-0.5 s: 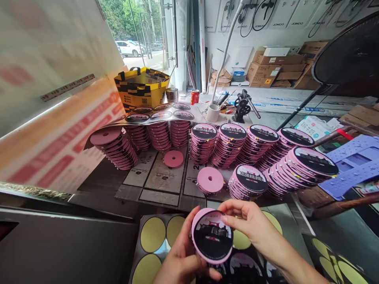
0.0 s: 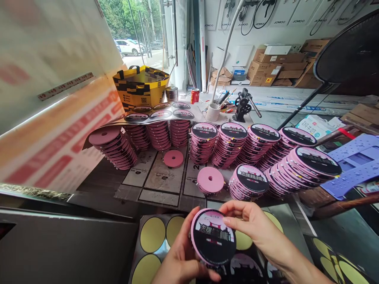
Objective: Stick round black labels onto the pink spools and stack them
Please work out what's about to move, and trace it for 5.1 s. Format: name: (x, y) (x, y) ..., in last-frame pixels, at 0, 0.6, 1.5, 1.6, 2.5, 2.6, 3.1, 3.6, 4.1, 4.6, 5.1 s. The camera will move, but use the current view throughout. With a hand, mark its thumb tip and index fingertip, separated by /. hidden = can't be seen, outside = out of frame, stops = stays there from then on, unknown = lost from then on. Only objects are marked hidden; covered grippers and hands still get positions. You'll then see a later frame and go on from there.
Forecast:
pink spool: (212, 237) (211, 237) (211, 236) (211, 236) (210, 234) (210, 234) (212, 234) (255, 175) stops
round black and pink label: (214, 237) (212, 237) (212, 238) (211, 237) (211, 236) (211, 236) (213, 235) (256, 173) (253, 172) stops
glossy label backing sheet with yellow circles: (219, 248) (219, 248) (219, 248) (219, 248) (219, 248) (219, 248) (219, 248) (219, 248) (219, 248) (214, 252) (202, 260)
left hand: (214, 279)/(199, 209) (212, 268)/(199, 210) (211, 259)/(200, 210) (211, 258)/(200, 209) (209, 257)/(199, 208) (209, 255)/(198, 208) (211, 249)/(199, 209) (199, 228)/(200, 213) (185, 233)/(189, 223) (197, 271)/(204, 242) (199, 265)/(213, 245)
right hand: (220, 219)/(219, 215) (218, 219)/(217, 218) (217, 219)/(216, 217) (218, 219)/(216, 216) (220, 218)/(216, 209) (220, 218)/(215, 210) (223, 219)/(221, 205) (268, 164)/(263, 161) (268, 229)/(260, 225) (307, 270)/(306, 262) (267, 255)/(262, 248)

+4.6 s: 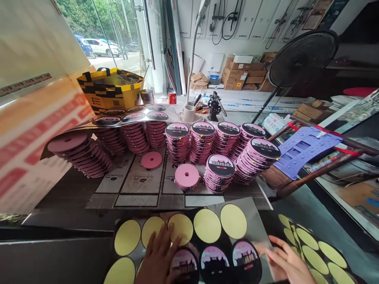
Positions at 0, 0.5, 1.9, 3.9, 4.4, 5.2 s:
pink spool: (187, 175) (187, 175) (187, 175) (190, 185) (193, 222) (193, 224)
round black and pink label: (246, 260) (246, 260) (218, 220) (203, 201) (187, 215) (190, 222)
glossy label backing sheet with yellow circles: (191, 245) (180, 257) (178, 228) (161, 223) stops
left hand: (179, 269)/(184, 238) (179, 262)/(192, 240) (211, 226)/(213, 213) (184, 187)/(178, 175) (181, 231)/(176, 204) (185, 246)/(178, 204)
right hand: (266, 241)/(268, 236) (239, 238)/(235, 233) (217, 218)/(215, 222) (220, 198)/(220, 199) (200, 205)/(204, 207) (201, 209)/(204, 209)

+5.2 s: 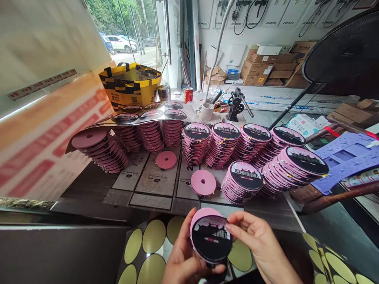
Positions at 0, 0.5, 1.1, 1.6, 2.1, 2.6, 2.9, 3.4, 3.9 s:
pink spool: (210, 234) (209, 234) (210, 235) (208, 234) (252, 188) (249, 170) stops
round black and pink label: (211, 238) (211, 239) (210, 236) (211, 236) (253, 187) (249, 169) stops
round black and pink label: hidden hidden hidden hidden hidden (213, 251) (213, 251) (245, 251) (244, 250)
glossy label backing sheet with yellow circles: (187, 252) (187, 252) (187, 252) (187, 252) (187, 252) (189, 240) (196, 244) (196, 241) (195, 240)
left hand: (205, 265)/(194, 211) (207, 255)/(196, 212) (205, 256)/(195, 212) (206, 252)/(197, 216) (209, 229)/(205, 203) (161, 243)/(171, 225) (182, 241)/(190, 221) (227, 246)/(235, 229) (229, 244)/(234, 234)
right hand: (224, 224)/(226, 224) (223, 224)/(226, 224) (224, 223)/(228, 215) (223, 221)/(224, 213) (261, 180)/(259, 175) (268, 190)/(260, 176) (234, 247)/(232, 231) (235, 241)/(231, 240) (233, 240)/(231, 239)

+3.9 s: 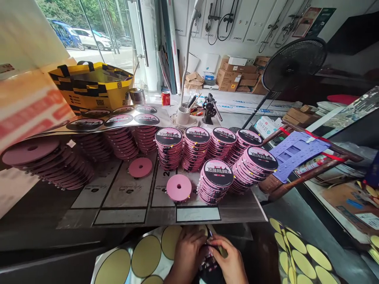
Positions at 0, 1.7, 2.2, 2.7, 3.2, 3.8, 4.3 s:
pink spool: (179, 187) (183, 195) (189, 246) (186, 251) stops
round black and pink label: (211, 260) hidden (176, 263) (176, 266) (179, 261) (180, 261) (182, 257)
glossy label backing sheet with yellow circles: (171, 256) outside stops
left hand: (207, 251)/(212, 239) (178, 202)/(176, 188) (184, 269)/(169, 221) outside/(176, 224) outside/(175, 226) stops

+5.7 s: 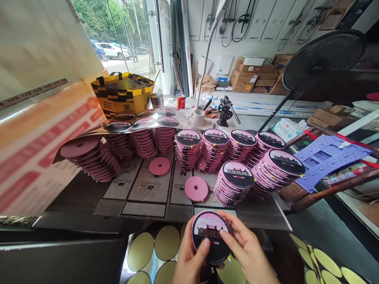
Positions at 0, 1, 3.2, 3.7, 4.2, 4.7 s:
pink spool: (211, 237) (243, 172) stops
pink spool: (196, 189) (196, 189) (202, 194) (207, 232) (207, 237) (209, 238)
round black and pink label: (211, 237) (243, 171) stops
round black and pink label: (200, 263) (200, 263) (227, 238) (210, 233) (209, 239) (210, 240)
glossy label backing sheet with yellow circles: (192, 256) (207, 260) (193, 260) stops
left hand: (204, 236)/(201, 217) (214, 266)/(213, 234) (199, 199)/(194, 186) (203, 250)/(194, 211) (212, 271)/(196, 215) (215, 276)/(198, 215)
right hand: (220, 232)/(214, 216) (240, 247)/(230, 235) (243, 235)/(243, 232) (223, 223)/(224, 222) (220, 228)/(222, 227) (222, 229)/(224, 228)

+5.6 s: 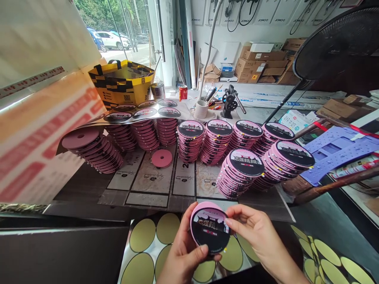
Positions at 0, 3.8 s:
pink spool: (209, 227) (229, 153)
round black and pink label: (211, 230) (230, 151)
left hand: (209, 247)/(197, 205) (216, 183)/(211, 166)
right hand: (223, 218)/(224, 218) (260, 184)/(266, 177)

